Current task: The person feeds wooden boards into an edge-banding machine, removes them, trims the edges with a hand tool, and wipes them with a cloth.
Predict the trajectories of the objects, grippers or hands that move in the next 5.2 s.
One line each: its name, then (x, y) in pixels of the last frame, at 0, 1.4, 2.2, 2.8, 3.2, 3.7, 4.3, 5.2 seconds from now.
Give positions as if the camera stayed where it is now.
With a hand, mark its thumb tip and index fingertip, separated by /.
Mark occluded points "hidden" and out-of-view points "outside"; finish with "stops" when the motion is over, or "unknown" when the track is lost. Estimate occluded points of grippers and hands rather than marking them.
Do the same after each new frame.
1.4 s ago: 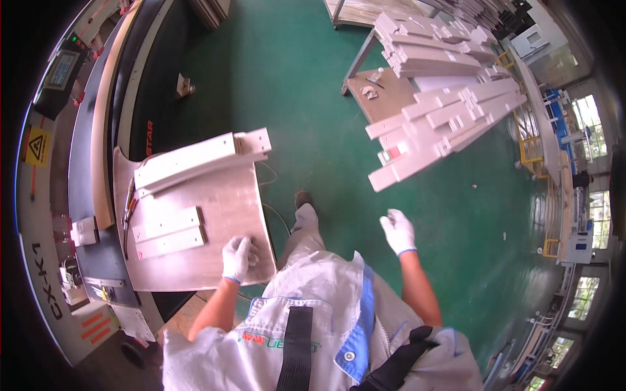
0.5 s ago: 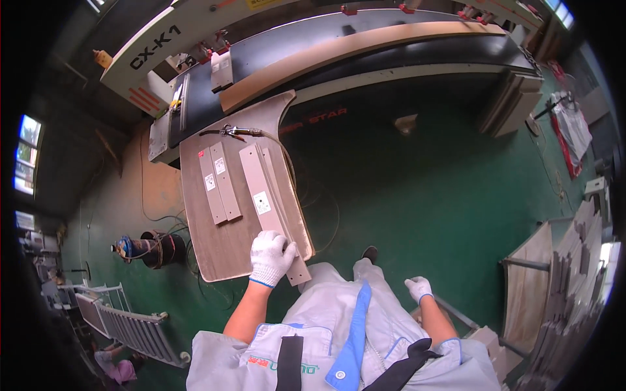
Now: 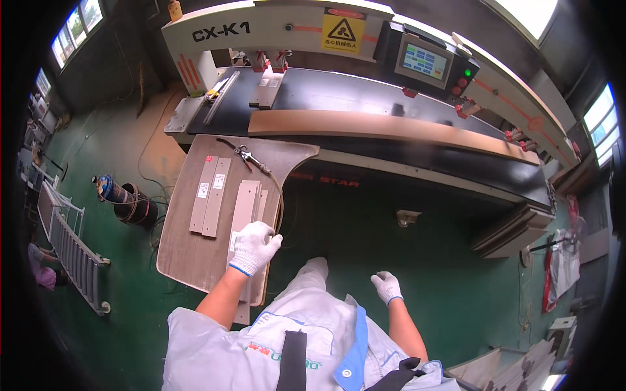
air blow gun with long nozzle: (245, 154) (245, 154) (254, 143) (280, 140) (299, 121) (341, 111) (337, 109) (374, 110)
left hand: (279, 238)/(272, 236) (287, 117)/(273, 109) (239, 204)/(221, 202) (228, 201)/(199, 190) (228, 208)/(198, 196) (223, 226)/(194, 210) (224, 226)/(194, 210) (266, 125)/(252, 116)
right hand: (374, 278)/(380, 275) (316, 123)/(316, 120) (262, 155)/(258, 153) (291, 155)/(302, 153) (305, 132)/(315, 135) (341, 112)/(340, 119) (335, 113)/(338, 122) (372, 120)/(371, 129)

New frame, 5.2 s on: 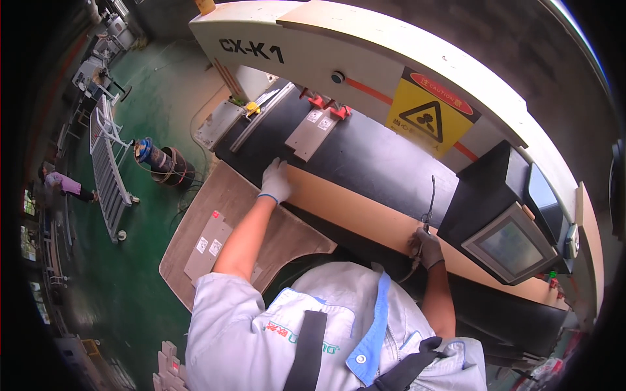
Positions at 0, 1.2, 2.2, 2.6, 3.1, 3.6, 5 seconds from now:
air blow gun with long nozzle: (426, 223) (363, 173) (351, 176) (348, 167) (334, 150) (321, 141) (385, 243)
left hand: (294, 181)/(283, 161) (332, 146)/(312, 138) (326, 138)/(312, 122) (318, 148)/(304, 131) (319, 149)/(305, 132) (318, 147)/(306, 131) (345, 245)/(333, 230)
right hand: (421, 227)/(414, 236) (371, 190)/(381, 195) (372, 201)/(376, 209) (370, 197)/(374, 200) (361, 186)/(366, 186) (350, 184)/(353, 185) (397, 248)/(406, 251)

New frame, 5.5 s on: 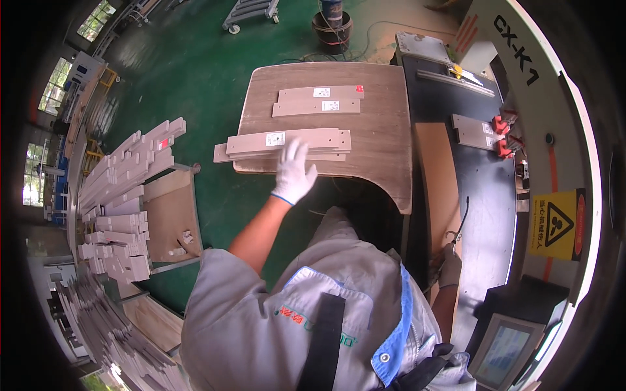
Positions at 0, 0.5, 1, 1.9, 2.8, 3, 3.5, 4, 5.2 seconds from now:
air blow gun with long nozzle: (455, 239) (459, 246) (463, 245) (461, 250) (443, 257) (446, 256) (446, 210) (462, 230) (470, 203)
pair of beige boards with white labels: (475, 133) (475, 133) (475, 133) (475, 133) (480, 135) (474, 128) (343, 99) (322, 101) (322, 101)
pair of beige boards with white labels and a red sticker: (284, 141) (280, 118) (279, 126) (312, 141) (444, 189) (444, 189) (444, 189) (445, 183) (468, 138)
left hand: (314, 169)/(308, 146) (271, 135)/(271, 109) (269, 141)/(274, 117) (310, 155)/(315, 134) (468, 149)/(471, 122) (461, 140)/(465, 114) (310, 108)/(323, 76) (412, 155)/(428, 138) (461, 148)/(466, 127)
right hand: (448, 244)/(441, 252) (454, 248)/(444, 253) (458, 246)/(449, 253) (454, 253)/(447, 257) (435, 260)/(430, 267) (437, 258)/(434, 266) (437, 213)/(436, 221) (450, 230)/(447, 236) (461, 208)/(456, 216)

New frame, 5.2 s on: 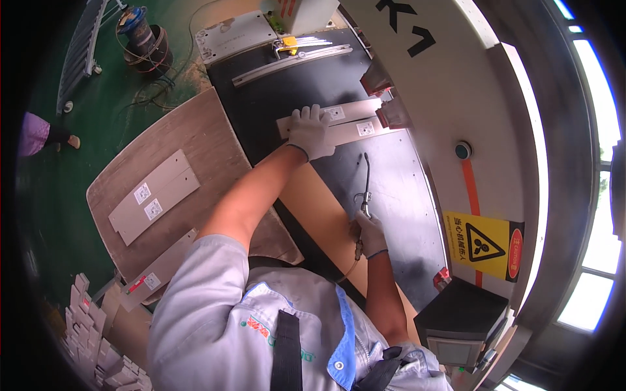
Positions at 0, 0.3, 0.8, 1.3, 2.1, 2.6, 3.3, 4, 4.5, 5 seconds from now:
air blow gun with long nozzle: (365, 203) (360, 217) (360, 217) (360, 216) (359, 210) (361, 209) (347, 212) (362, 228) (360, 223) (365, 223)
pair of beige boards with white labels and a red sticker: (333, 124) (336, 116) (345, 114) (345, 112) (337, 115) stops
left hand: (328, 144)/(325, 116) (332, 134)/(331, 108) (350, 130)/(346, 102) (351, 128)/(347, 102) (456, 148)/(451, 138) (317, 252)/(321, 228) (183, 262)/(173, 246) (168, 266)/(145, 244) (167, 265)/(145, 245) (169, 264)/(149, 247)
right hand: (356, 216)/(354, 225) (356, 224)/(349, 233) (356, 224)/(349, 231) (356, 223)/(349, 229) (352, 215)/(347, 224) (355, 213)/(350, 219) (342, 219)/(341, 229) (357, 230)/(351, 237) (356, 228)/(350, 232) (358, 224)/(352, 234)

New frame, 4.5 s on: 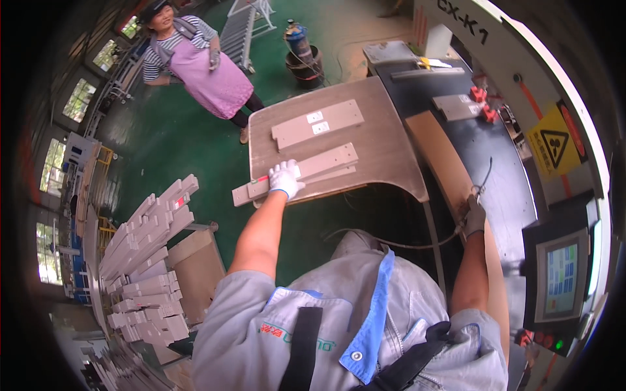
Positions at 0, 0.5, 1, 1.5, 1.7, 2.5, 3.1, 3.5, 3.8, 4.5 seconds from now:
air blow gun with long nozzle: (478, 193) (482, 196) (483, 195) (482, 196) (481, 199) (488, 216) (489, 233) (495, 218) (497, 221) (473, 175)
pair of beige boards with white labels and a red sticker: (458, 107) (458, 107) (458, 107) (458, 107) (458, 107) (458, 107) (472, 127) (478, 134) (468, 136) (466, 123)
left hand: (307, 186)/(298, 162) (310, 185)/(301, 164) (311, 184)/(302, 164) (311, 186)/(302, 166) (311, 185)/(301, 163) (436, 135)/(432, 116) (447, 141)/(459, 122) (454, 136)/(470, 121) (468, 124)/(471, 121) (461, 146)/(461, 118)
right hand: (475, 196)/(469, 202) (476, 197)/(471, 207) (476, 197)/(470, 206) (478, 198)/(471, 205) (477, 201)/(472, 208) (480, 220)/(480, 227) (481, 236)/(477, 243) (487, 221)/(485, 228) (490, 223)/(487, 231) (470, 181)/(472, 189)

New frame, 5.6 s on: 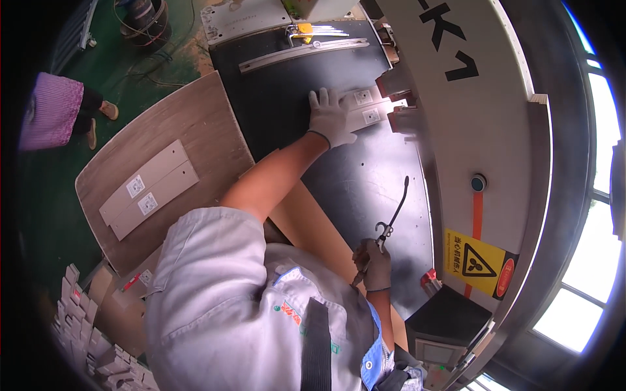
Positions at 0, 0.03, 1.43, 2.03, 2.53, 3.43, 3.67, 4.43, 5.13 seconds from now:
air blow gun with long nozzle: (385, 234) (386, 234) (412, 252) (368, 305) (345, 256) (353, 212) (357, 221) (293, 259) (289, 210)
left hand: (348, 130)/(344, 99) (346, 131)/(343, 102) (341, 129)/(342, 103) (334, 131)/(331, 106) (289, 257)/(278, 236) (175, 268)/(149, 252) (165, 264)/(150, 247) stops
right hand: (366, 241)/(359, 247) (367, 242)/(359, 249) (393, 264)/(391, 258) (360, 306)/(355, 309) (337, 264)/(337, 266) (341, 213)/(330, 217) (344, 221)/(330, 225) (284, 252)/(286, 244) (275, 224)/(272, 224)

